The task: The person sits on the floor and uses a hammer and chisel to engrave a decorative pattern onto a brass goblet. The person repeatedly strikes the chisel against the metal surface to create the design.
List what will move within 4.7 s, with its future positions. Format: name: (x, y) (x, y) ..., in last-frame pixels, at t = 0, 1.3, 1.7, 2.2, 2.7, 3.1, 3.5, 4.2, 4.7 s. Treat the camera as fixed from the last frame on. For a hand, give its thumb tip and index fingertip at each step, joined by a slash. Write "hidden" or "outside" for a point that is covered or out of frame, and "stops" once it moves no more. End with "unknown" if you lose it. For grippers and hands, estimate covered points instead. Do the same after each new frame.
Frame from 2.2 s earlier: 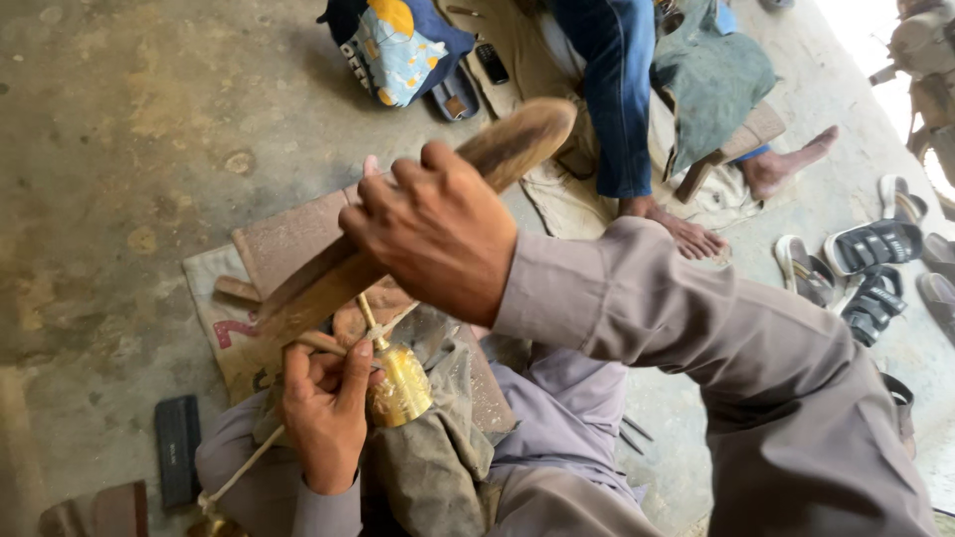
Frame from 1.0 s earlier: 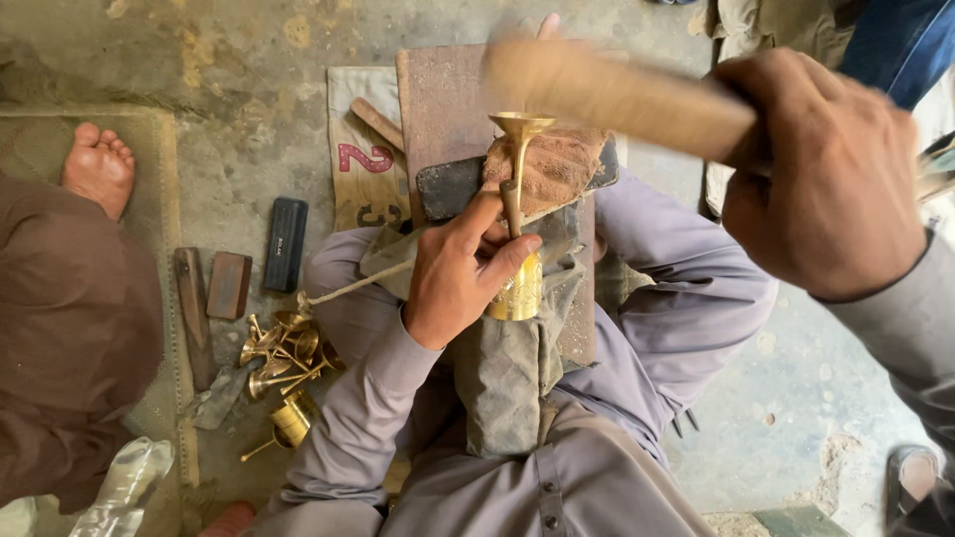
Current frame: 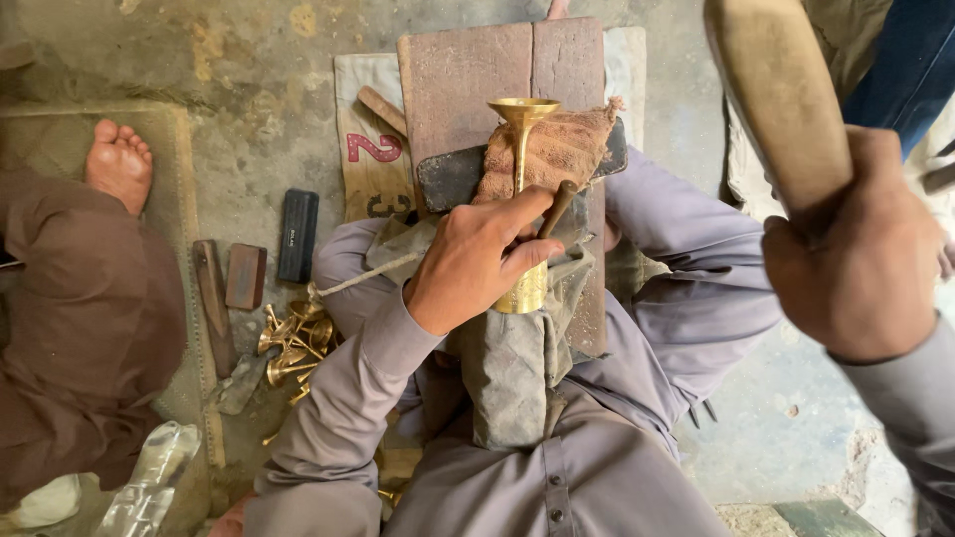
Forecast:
wooden mallet stick: (791, 127) (590, 185) (604, 234) (657, 293) (722, 304) (787, 200) (756, 133) (664, 128) (598, 110)
small metal chisel: (555, 212) (465, 271) (472, 273) (481, 274) (435, 262) (466, 203) (520, 188) (502, 199) (477, 213)
left hand: (559, 246)/(540, 211) (504, 249)/(485, 249) (501, 273)/(473, 254) (519, 290)/(518, 268) (479, 250)/(439, 242) (501, 224)/(474, 201) (539, 226)/(511, 194) (527, 232)/(500, 208) (509, 229)/(484, 235)
right hand: (786, 203)/(797, 147) (621, 162)/(613, 126) (615, 180)/(616, 137) (684, 221)/(685, 169) (766, 245)/(752, 189) (784, 205)/(796, 140) (773, 185)/(784, 111) (714, 128)/(694, 89) (653, 79)/(621, 58)

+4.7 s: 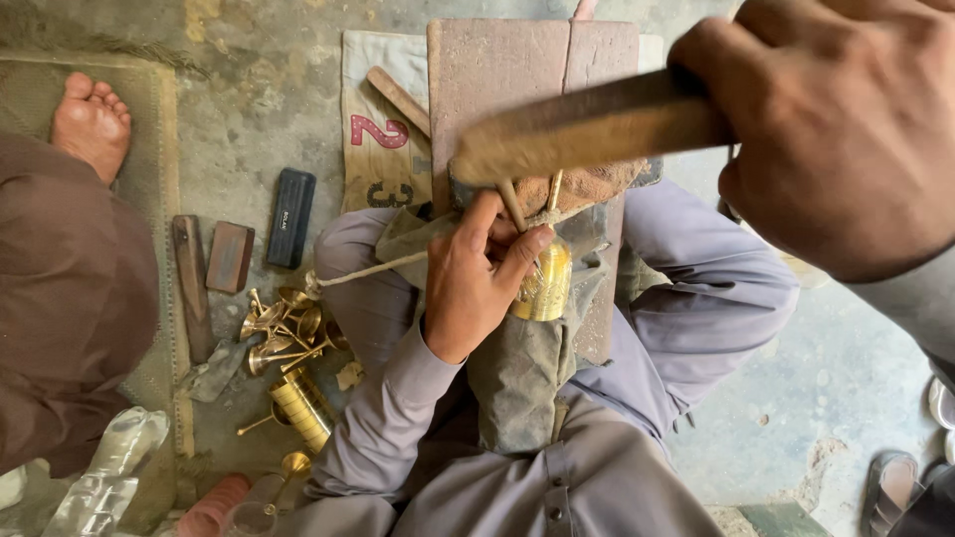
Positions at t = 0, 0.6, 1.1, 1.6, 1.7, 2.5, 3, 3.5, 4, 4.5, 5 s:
wooden mallet stick: (671, 113) (731, 115) (736, 84) (767, 256) (785, 250) (806, 247) (688, 130) (788, 256) (747, 272) (822, 138) (699, 152)
small metal chisel: (513, 207) (525, 195) (553, 191) (620, 238) (623, 236) (540, 195) (542, 201) (602, 214) (630, 254) (587, 210) (531, 215)
left hand: (548, 228)/(517, 231) (557, 222)/(526, 212) (580, 230)/(549, 202) (598, 261)/(601, 226) (594, 253)/(595, 237) (570, 220)/(539, 202) (570, 221)/(542, 204) (604, 247)/(599, 192) (595, 258)/(634, 236) (595, 252)/(574, 214) (560, 231)/(527, 230)
right hand: (739, 88)/(709, 61) (827, 147)/(793, 86) (800, 138)/(774, 88) (778, 277)/(795, 231) (763, 281)/(795, 239) (764, 267)/(821, 244) (744, 114)/(749, 97) (770, 267)/(812, 229) (741, 273)/(775, 257) (766, 197)/(805, 164) (738, 133)/(759, 112)

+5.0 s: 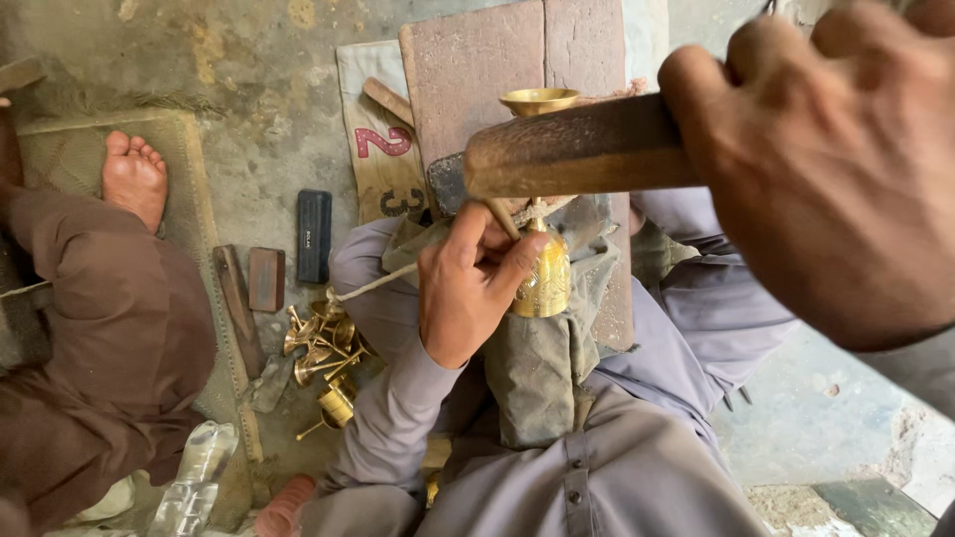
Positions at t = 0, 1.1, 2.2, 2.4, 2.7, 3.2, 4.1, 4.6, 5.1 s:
wooden mallet stick: (657, 142) (758, 254) (680, 160) (703, 168) (741, 215) (726, 329) (760, 273) (786, 142) (832, 89)
small metal chisel: (506, 222) (623, 251) (523, 235) (526, 234) (523, 226) (613, 220) (624, 242) (583, 198) (554, 181)
left hand: (537, 235)/(506, 238) (586, 256)/(616, 236) (552, 252)/(519, 239) (550, 249)/(519, 242) (547, 235)/(516, 228) (598, 261)/(614, 214) (586, 263)/(643, 235) (584, 247)/(574, 198) (571, 232)/(543, 200)
right hand: (696, 115)/(716, 88) (735, 257)/(770, 249) (718, 162)/(729, 110) (733, 159)/(732, 108) (799, 231)/(801, 190) (694, 359)/(723, 328) (710, 308)/(758, 280) (790, 233)/(831, 153) (800, 178)/(871, 67)

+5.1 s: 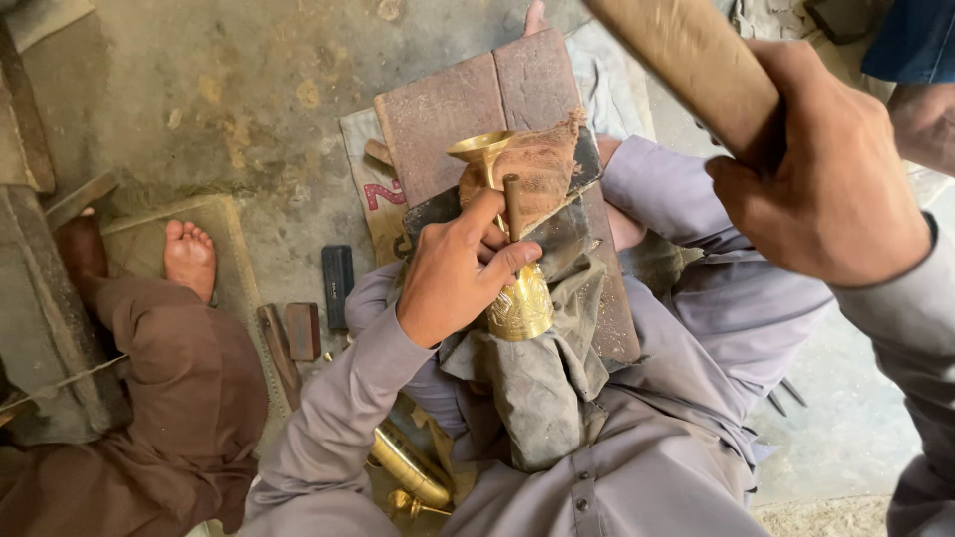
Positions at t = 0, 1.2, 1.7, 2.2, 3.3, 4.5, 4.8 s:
wooden mallet stick: (716, 82) (783, 205) (685, 126) (637, 157) (750, 124) (555, 172) (683, 144)
small metal chisel: (513, 207) (583, 226) (541, 209) (499, 239) (561, 217) (490, 256) (526, 228)
left hand: (536, 249)/(508, 225) (566, 262)/(564, 227) (547, 253)/(524, 218) (526, 249)/(497, 248) (559, 257)/(541, 223) (517, 259)/(497, 256) (542, 251)/(516, 222)
right hand: (720, 163)/(739, 57) (731, 272)/(758, 220) (713, 190)/(713, 127) (688, 151)/(663, 104) (723, 214)/(752, 159) (650, 188)/(595, 111) (753, 154)/(712, 98)

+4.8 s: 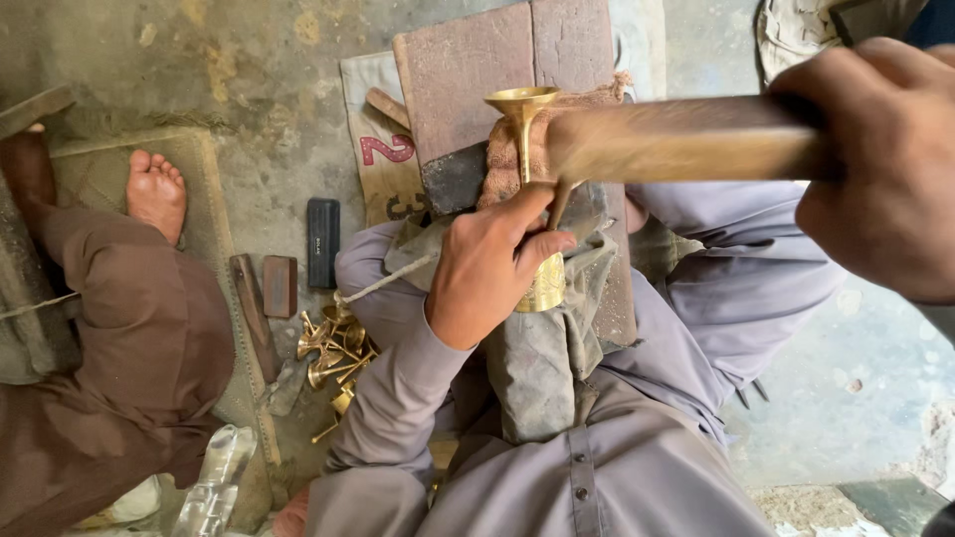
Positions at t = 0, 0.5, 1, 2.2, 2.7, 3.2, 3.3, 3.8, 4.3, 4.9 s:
wooden mallet stick: (746, 139) (818, 175) (621, 227) (834, 77) (766, 39) (759, 55) (777, 74) (768, 115) (822, 80) (714, 112)
small metal chisel: (557, 209) (504, 221) hidden (557, 184) (557, 179) (555, 180) (553, 179) (540, 177) (523, 200) (521, 200)
left hand: (572, 237)/(546, 201) (544, 234)/(520, 228) (529, 262)/(515, 238) (578, 207)/(548, 185) (578, 202)/(545, 184) (575, 204)/(547, 182) (575, 204)/(548, 177) (564, 197)/(535, 188) (556, 215)/(525, 207) (551, 213)/(520, 210)
right hand: (821, 160)/(793, 92) (835, 202)/(849, 149) (667, 196)/(632, 148) (772, 129)/(796, 60) (767, 100)/(765, 44) (782, 93)/(767, 35) (802, 96)/(773, 43) (833, 131)/(817, 78) (799, 164)/(841, 9) (814, 113)/(759, 25)

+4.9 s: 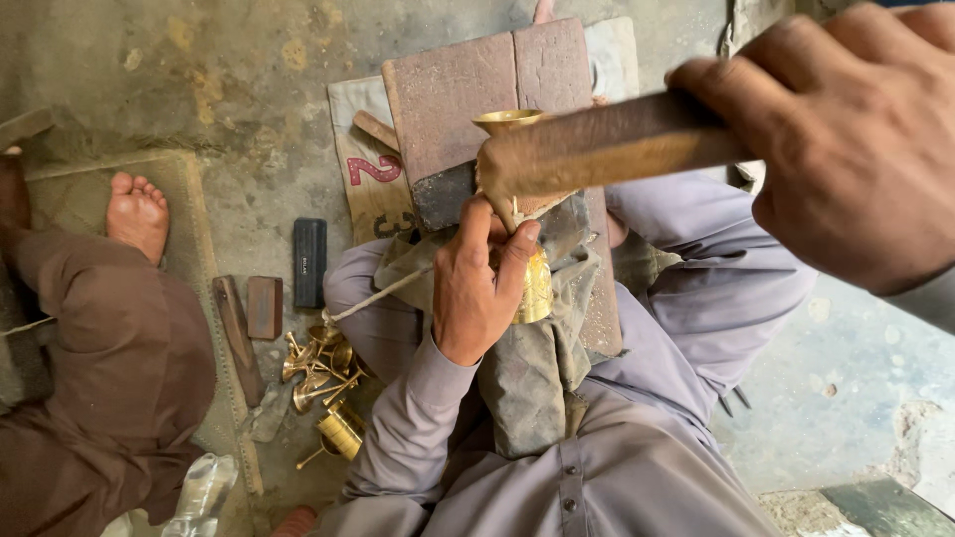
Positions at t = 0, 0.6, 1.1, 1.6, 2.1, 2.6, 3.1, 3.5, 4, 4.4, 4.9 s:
wooden mallet stick: (679, 131) (714, 66) (716, 65) (691, 84) (694, 88) (686, 162) (684, 143) (621, 117) (610, 111) (628, 21) (657, 30)
small metal chisel: (504, 213) (507, 210) (511, 214) (514, 215) (516, 217) (520, 222) (485, 218) (488, 221) (494, 215) stops
left hand: (533, 226)/(503, 224) (534, 223)/(509, 214) (539, 226)/(514, 215) (541, 229)/(516, 226) (542, 232)/(517, 228) (541, 231)/(513, 229) (517, 229)/(493, 227) (516, 229)/(492, 232) (515, 228)/(498, 209) (512, 230)/(501, 207) (517, 229)/(511, 206)
right hand: (765, 132)/(715, 55) (735, 135)/(703, 19) (750, 134)/(718, 6) (755, 129)/(714, 43) (732, 133)/(711, 55) (770, 144)/(712, 100) (780, 157)/(714, 76) (696, 82)/(634, 48) (663, 105)/(599, 45) (659, 100)/(621, 16) (687, 104)/(641, 15)

